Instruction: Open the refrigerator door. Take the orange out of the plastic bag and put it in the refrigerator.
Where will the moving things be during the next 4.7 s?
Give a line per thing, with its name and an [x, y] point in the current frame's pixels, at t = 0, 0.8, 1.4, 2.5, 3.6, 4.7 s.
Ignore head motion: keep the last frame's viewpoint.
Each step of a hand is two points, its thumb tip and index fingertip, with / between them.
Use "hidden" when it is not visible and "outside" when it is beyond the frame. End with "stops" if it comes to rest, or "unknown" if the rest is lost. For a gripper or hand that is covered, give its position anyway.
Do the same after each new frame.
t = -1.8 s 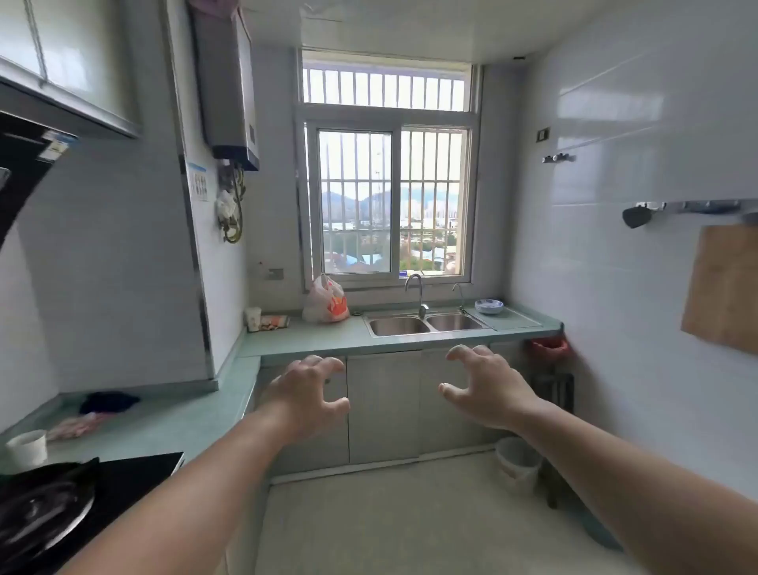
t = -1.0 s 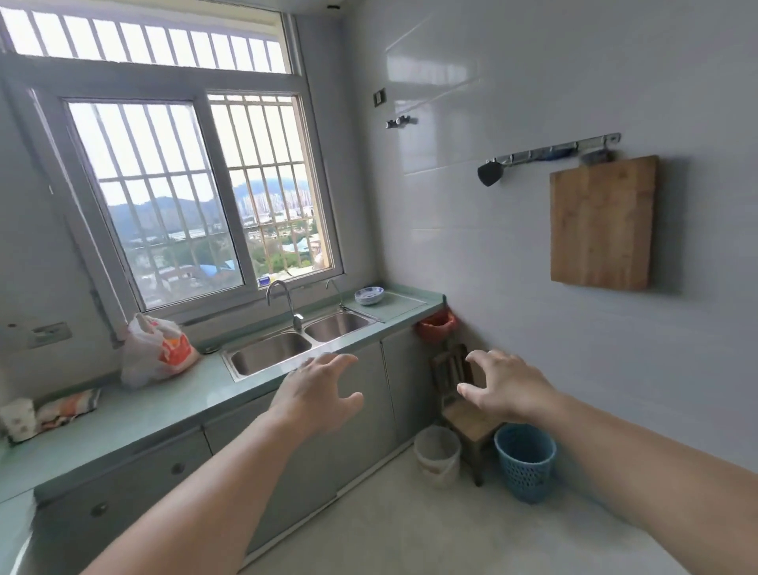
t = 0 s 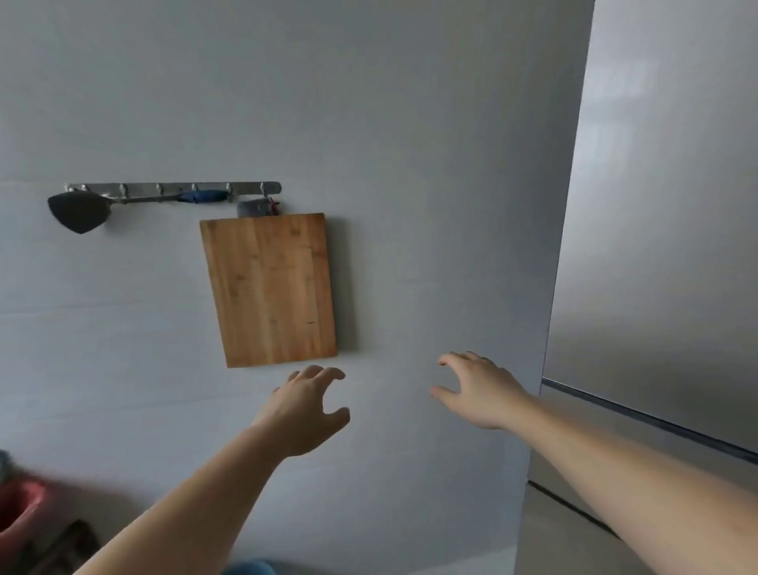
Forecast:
upper refrigerator door: [675, 219] [630, 224] [637, 198] [631, 247] hidden outside
left hand: [350, 403]/[345, 368] [512, 328]/[510, 312] [561, 323]/[571, 317] [585, 355]/[612, 348] outside outside
right hand: [430, 385]/[439, 360] [539, 295]/[544, 287] [555, 289]/[568, 275] [591, 371]/[611, 373] outside unknown

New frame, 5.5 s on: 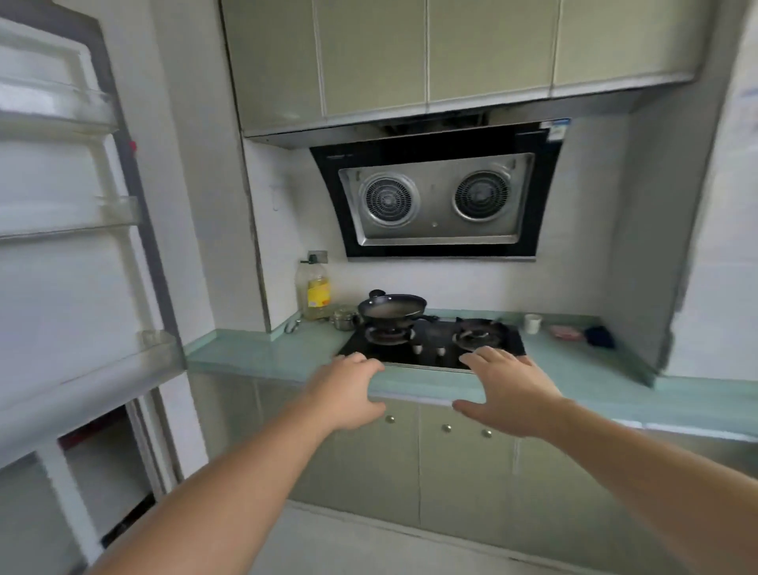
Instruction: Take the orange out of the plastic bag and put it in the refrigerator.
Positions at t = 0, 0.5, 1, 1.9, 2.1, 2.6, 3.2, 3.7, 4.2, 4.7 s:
left hand: [387, 400]/[387, 363] outside outside outside outside outside outside outside outside outside
right hand: [449, 397]/[456, 347] outside outside outside outside outside outside outside outside outside

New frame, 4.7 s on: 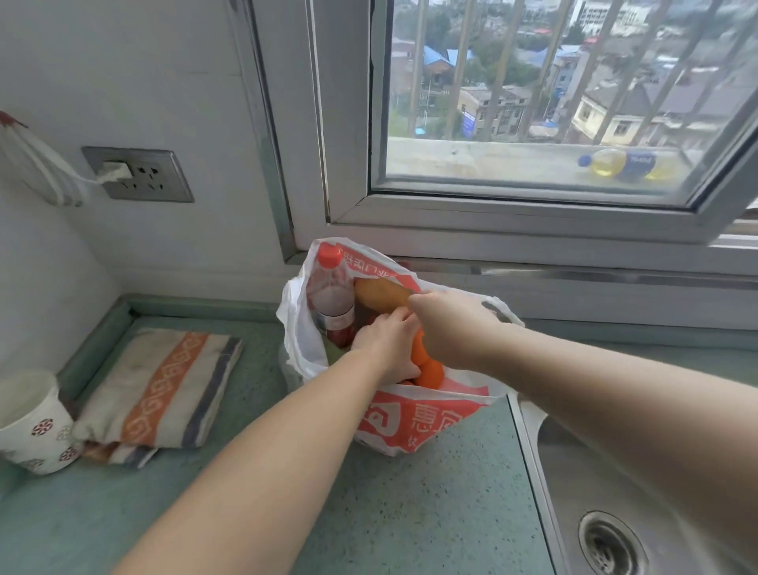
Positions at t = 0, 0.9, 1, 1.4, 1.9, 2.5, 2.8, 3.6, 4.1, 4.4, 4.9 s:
white and red plastic bag: [397, 362] [374, 380] [374, 380] [374, 380] [374, 380] [374, 380] [374, 380] hidden hidden hidden hidden
orange: [415, 346] [376, 351] [376, 354] [364, 365] [358, 368] [572, 476] hidden hidden hidden hidden hidden
orange: [430, 375] [428, 382] [426, 383] [428, 350] [547, 375] hidden hidden hidden hidden hidden hidden
left hand: [420, 369]/[422, 310] [390, 383]/[387, 323] [392, 382]/[386, 327] [378, 399]/[378, 337] [389, 427]/[375, 310] outside/[640, 363] unknown
right hand: [432, 325]/[419, 317] [419, 400]/[430, 361] [412, 404]/[429, 367] [417, 379]/[416, 314] [507, 431]/[499, 311] outside unknown

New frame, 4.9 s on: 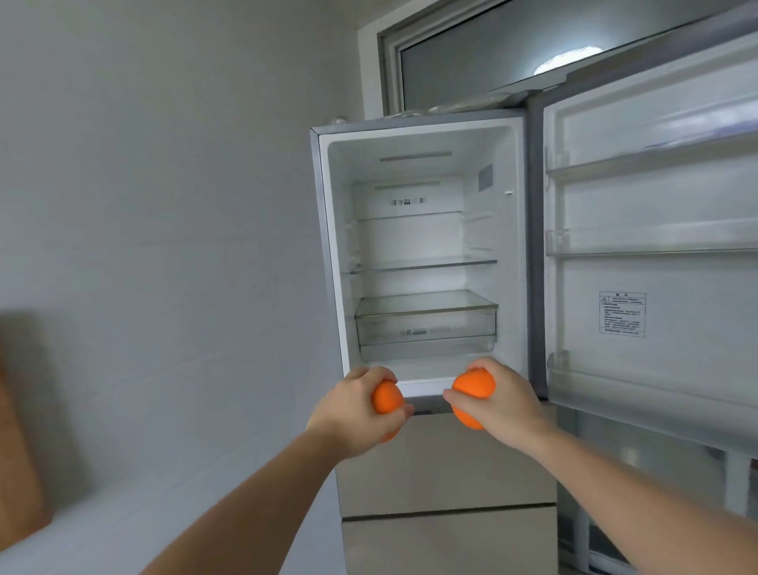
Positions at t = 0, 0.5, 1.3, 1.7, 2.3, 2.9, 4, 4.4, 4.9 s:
orange: [386, 401] [424, 349] [391, 297] [394, 295] [386, 295] [374, 288] hidden hidden hidden
orange: [474, 396] [500, 355] [419, 295] [418, 295] [408, 294] [396, 292] [396, 292] hidden hidden
left hand: [411, 406]/[395, 377] [440, 348]/[428, 333] [400, 302]/[392, 283] [400, 301]/[393, 283] [388, 302]/[383, 285] [390, 303]/[387, 282] [567, 357]/[586, 332] outside unknown
right hand: [443, 394]/[464, 371] [476, 356]/[491, 338] [417, 292]/[423, 283] [409, 297]/[421, 285] [401, 300]/[407, 294] [404, 300]/[410, 282] [594, 384]/[621, 342] unknown

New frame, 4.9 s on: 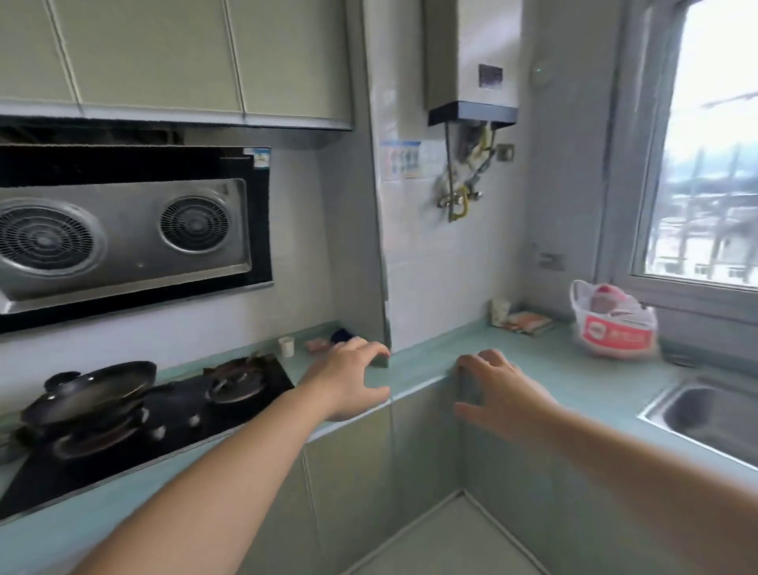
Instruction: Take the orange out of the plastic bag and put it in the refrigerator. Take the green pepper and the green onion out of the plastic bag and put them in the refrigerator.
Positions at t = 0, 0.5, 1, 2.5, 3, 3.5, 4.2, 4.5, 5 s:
white and red plastic bag: [615, 322] [615, 322] [615, 322] [638, 311] [637, 329] stops
green bell pepper: hidden hidden hidden [629, 319] [629, 319] [632, 321] [627, 328] [641, 310] [659, 293]
green onion stalk: hidden hidden hidden hidden [627, 336] [627, 338] [623, 332] [625, 315] [629, 280]
left hand: [389, 387]/[391, 353] [595, 349]/[588, 317] [649, 336]/[641, 314] [618, 299]/[630, 299] [611, 340]/[628, 324] [622, 334]/[638, 330] [618, 331]/[624, 331] [621, 314]/[623, 316] [626, 285]/[630, 283]
right hand: [449, 402]/[453, 357] [665, 365]/[673, 324] [726, 360]/[726, 327] [638, 308]/[633, 304] [636, 335]/[648, 325] [641, 333]/[644, 325] [621, 338]/[635, 335] [638, 322]/[653, 317] [656, 294]/[670, 297]

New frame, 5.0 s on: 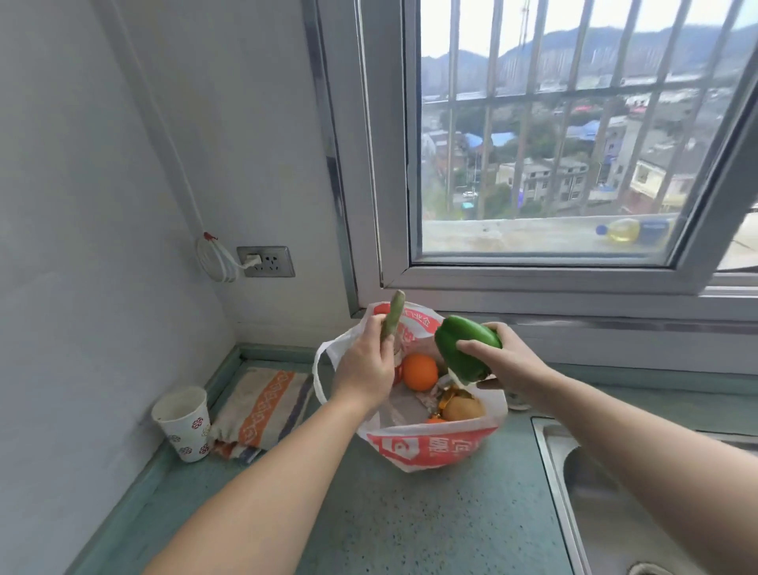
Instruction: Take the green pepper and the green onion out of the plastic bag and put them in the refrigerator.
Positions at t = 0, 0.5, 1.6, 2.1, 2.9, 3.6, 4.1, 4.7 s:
green bell pepper: [467, 347] [560, 336] hidden hidden hidden hidden hidden hidden
green onion stalk: [392, 318] [444, 285] hidden hidden hidden hidden hidden hidden
left hand: [390, 332]/[392, 321] [430, 304]/[439, 303] unknown
right hand: [456, 343]/[470, 330] [539, 332]/[565, 307] unknown

